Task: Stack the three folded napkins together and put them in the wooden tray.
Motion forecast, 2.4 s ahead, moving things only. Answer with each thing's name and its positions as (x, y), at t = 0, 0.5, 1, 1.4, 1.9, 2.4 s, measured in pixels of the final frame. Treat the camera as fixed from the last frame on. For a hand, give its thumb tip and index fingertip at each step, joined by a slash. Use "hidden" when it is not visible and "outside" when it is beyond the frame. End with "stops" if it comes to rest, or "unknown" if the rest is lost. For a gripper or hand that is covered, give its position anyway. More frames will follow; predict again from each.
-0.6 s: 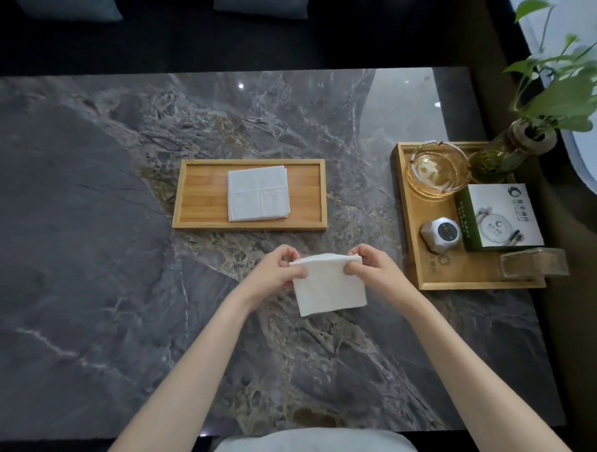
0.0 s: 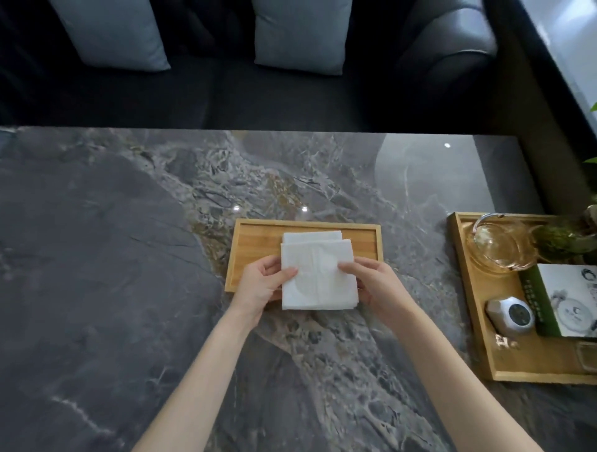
white folded napkin stack: (318, 275) (312, 255) stops
left hand: (297, 268)/(296, 256) (294, 247)/(289, 247) (293, 244)/(291, 245) (290, 251)/(284, 240) (290, 263)/(288, 244) (314, 274)/(312, 246)
right hand: (336, 264)/(331, 264) (331, 245)/(332, 249) (336, 242)/(338, 253) (351, 243)/(349, 238) (339, 258)/(343, 248) (321, 277)/(325, 254)

